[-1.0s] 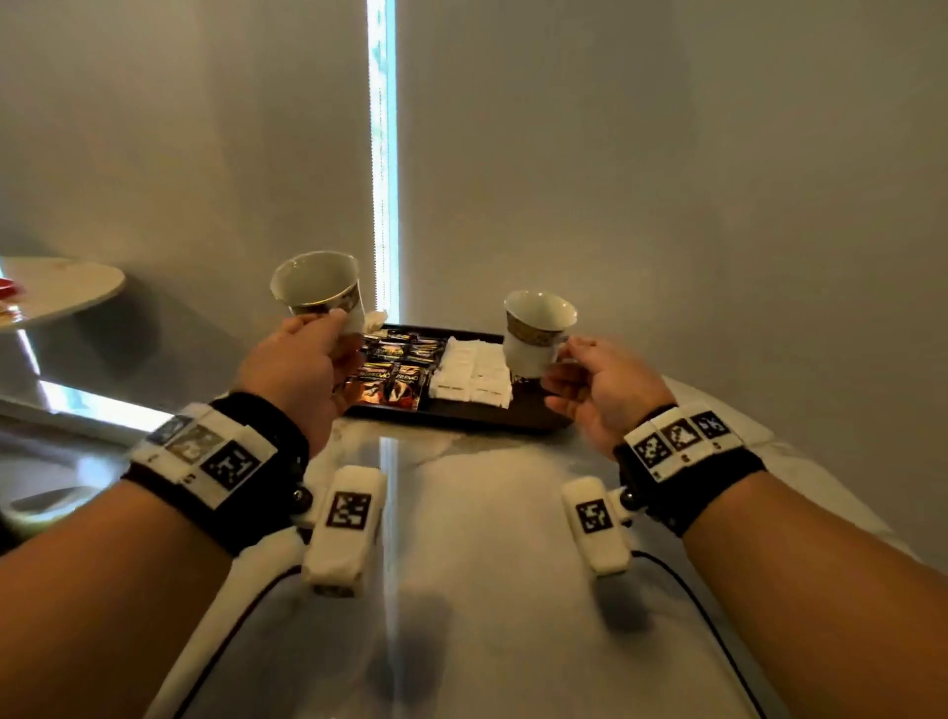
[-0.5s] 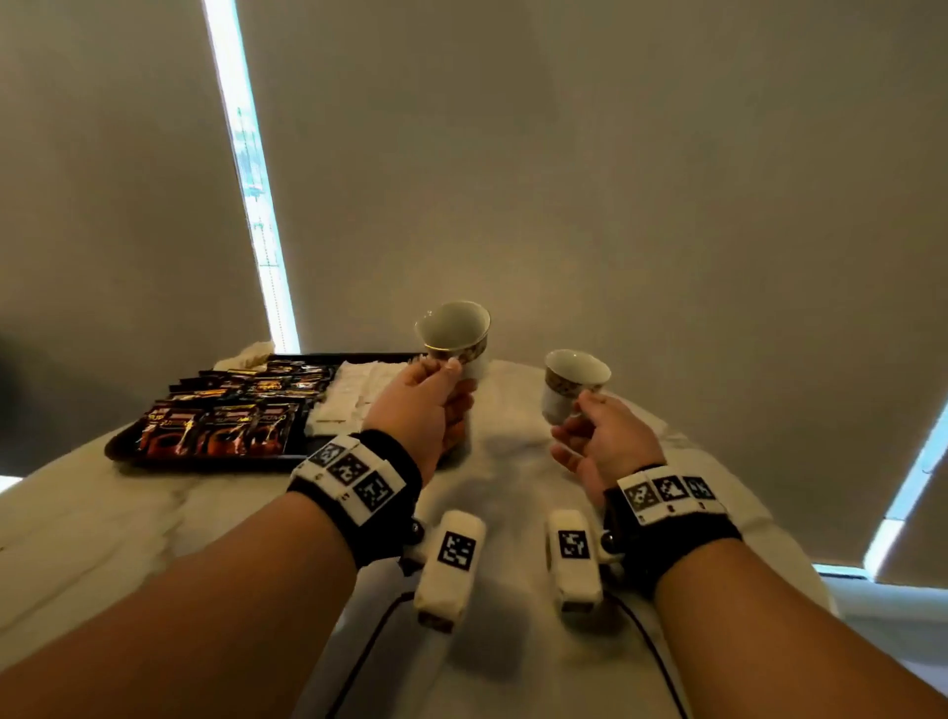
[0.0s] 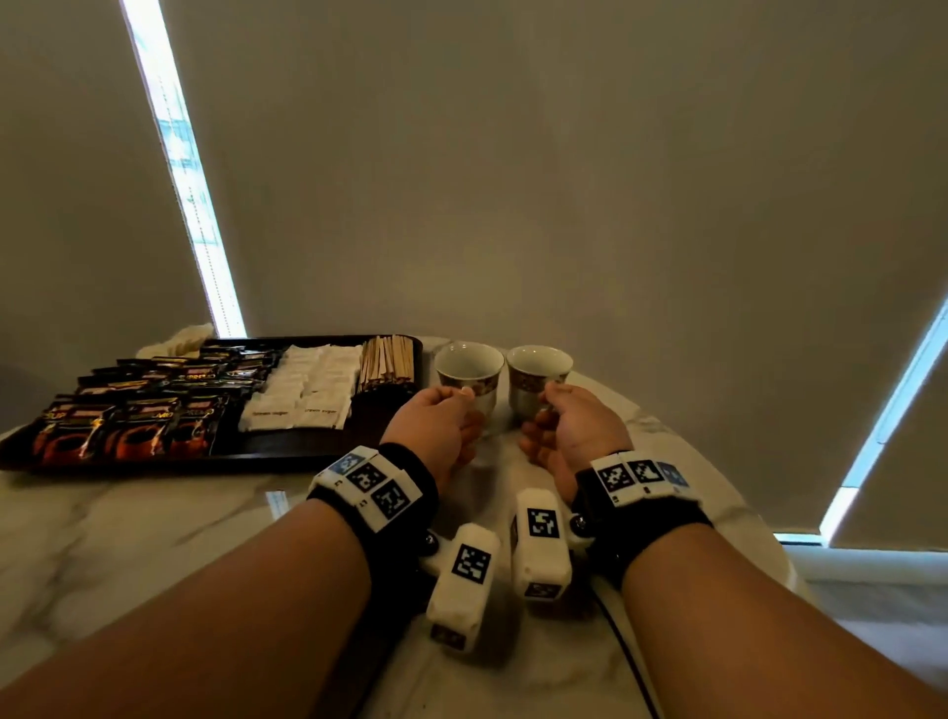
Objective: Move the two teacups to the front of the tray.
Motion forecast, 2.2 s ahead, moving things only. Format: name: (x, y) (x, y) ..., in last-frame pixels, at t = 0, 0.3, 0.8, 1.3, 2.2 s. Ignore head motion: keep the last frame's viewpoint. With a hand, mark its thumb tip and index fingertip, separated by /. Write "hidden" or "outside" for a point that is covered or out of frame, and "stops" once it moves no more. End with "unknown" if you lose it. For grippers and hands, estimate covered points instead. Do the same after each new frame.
white teacup with patterned gold band: (538, 378) (530, 377) (529, 375) (527, 367) (520, 368)
left hand: (468, 389)/(472, 398) (465, 384)/(468, 390) (479, 394)/(468, 389) (486, 392)/(463, 375) (488, 398)/(467, 375)
right hand: (546, 387)/(535, 393) (539, 388)/(528, 399) (533, 383)/(534, 389) (506, 382)/(508, 375) (517, 382)/(520, 384)

